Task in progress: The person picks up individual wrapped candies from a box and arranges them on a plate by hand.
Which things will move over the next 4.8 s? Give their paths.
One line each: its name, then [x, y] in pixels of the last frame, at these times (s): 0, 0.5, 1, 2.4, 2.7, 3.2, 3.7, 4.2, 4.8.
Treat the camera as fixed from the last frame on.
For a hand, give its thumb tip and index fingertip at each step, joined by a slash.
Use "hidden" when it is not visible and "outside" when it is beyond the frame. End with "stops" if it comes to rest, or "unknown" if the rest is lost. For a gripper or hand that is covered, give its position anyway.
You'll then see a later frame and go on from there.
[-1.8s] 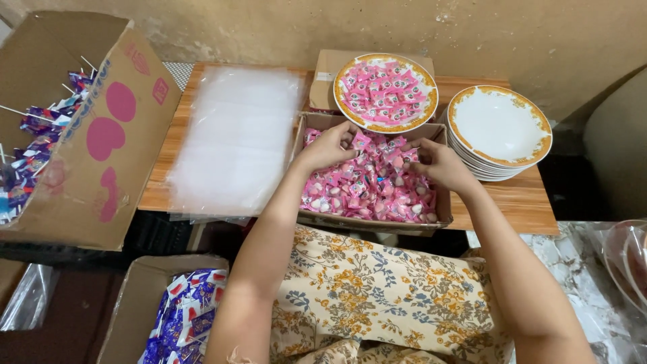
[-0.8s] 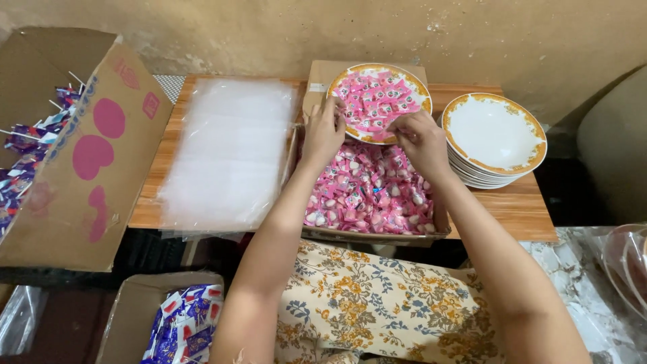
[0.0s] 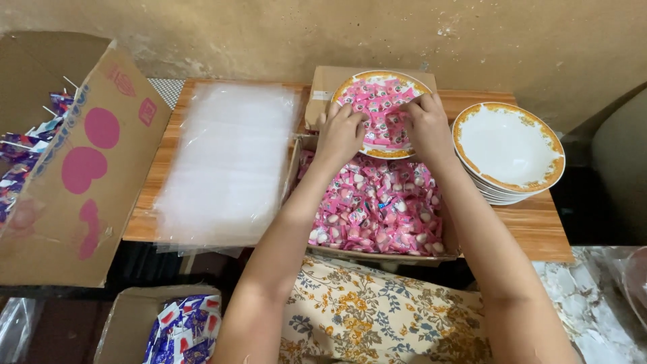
pink wrapped candy: hidden hidden hidden hidden [345, 187] [351, 163] [354, 153] [356, 153] [367, 144]
pink wrapped candy: hidden hidden hidden hidden hidden hidden [401, 195] [406, 168] [417, 169]
left hand: [362, 126]/[365, 123] [352, 129]/[360, 118] [328, 145]/[329, 141] [329, 201]/[335, 191] [338, 199]/[346, 191] [353, 178]/[356, 160] [353, 158]/[358, 144] [353, 151]/[350, 145] [365, 154]/[369, 141]
right hand: [408, 117]/[402, 111] [401, 112]/[402, 106] [436, 134]/[440, 103] [416, 215]/[412, 206] [400, 232]/[396, 216] [399, 220]/[394, 210] [404, 203]/[401, 195] [417, 170]/[417, 168] [407, 172]/[415, 161]

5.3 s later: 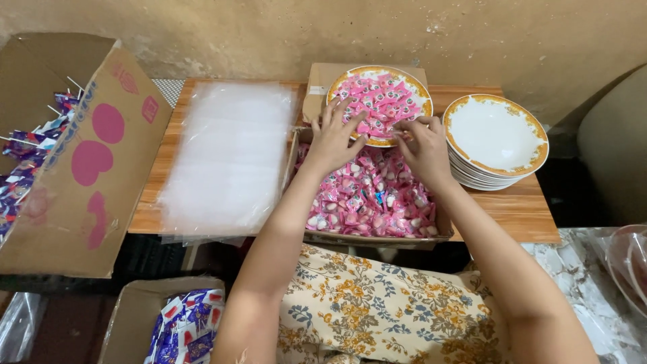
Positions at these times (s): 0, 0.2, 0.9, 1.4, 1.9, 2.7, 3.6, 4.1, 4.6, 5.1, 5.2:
pink wrapped candy: hidden hidden hidden hidden hidden hidden hidden [342, 171] [349, 147] [360, 120] [358, 120]
pink wrapped candy: hidden hidden hidden hidden hidden hidden hidden [397, 171] [399, 168] [412, 154] [415, 151]
left hand: [364, 137]/[365, 116] [365, 138]/[364, 115] [363, 136]/[366, 122] [362, 135]/[366, 122] [371, 139]/[369, 126] [334, 143]/[333, 137] [325, 199]/[328, 189] [338, 187]/[337, 176] [350, 163]/[353, 151] [368, 130]/[366, 112] [366, 130]/[364, 115]
right hand: [397, 137]/[396, 128] [391, 135]/[387, 131] [378, 143]/[377, 128] [383, 140]/[382, 125] [387, 136]/[382, 123] [417, 141]/[422, 141] [391, 195]/[387, 187] [404, 176]/[396, 172] [394, 181]/[397, 161] [413, 158]/[410, 155] [415, 154]/[408, 146]

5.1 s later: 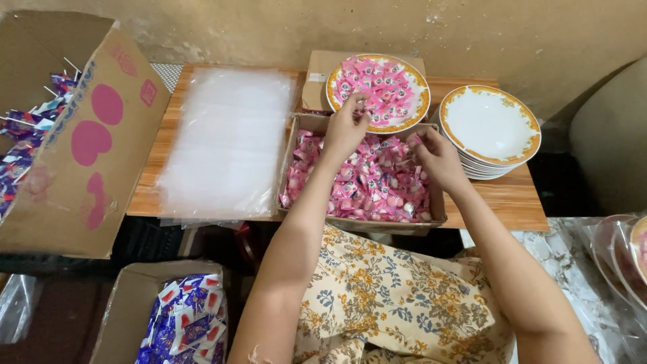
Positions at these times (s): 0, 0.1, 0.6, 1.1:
pink wrapped candy: [364, 106] [362, 106] [359, 99] [374, 97]
pink wrapped candy: [413, 142] [417, 138] [418, 115] [409, 110]
left hand: [371, 117]/[370, 98] [369, 116]/[367, 102] [364, 106]/[361, 94] [382, 115]/[391, 110]
right hand: [415, 146]/[412, 142] [417, 141]/[410, 134] [420, 115]/[429, 104] [416, 116]/[408, 106]

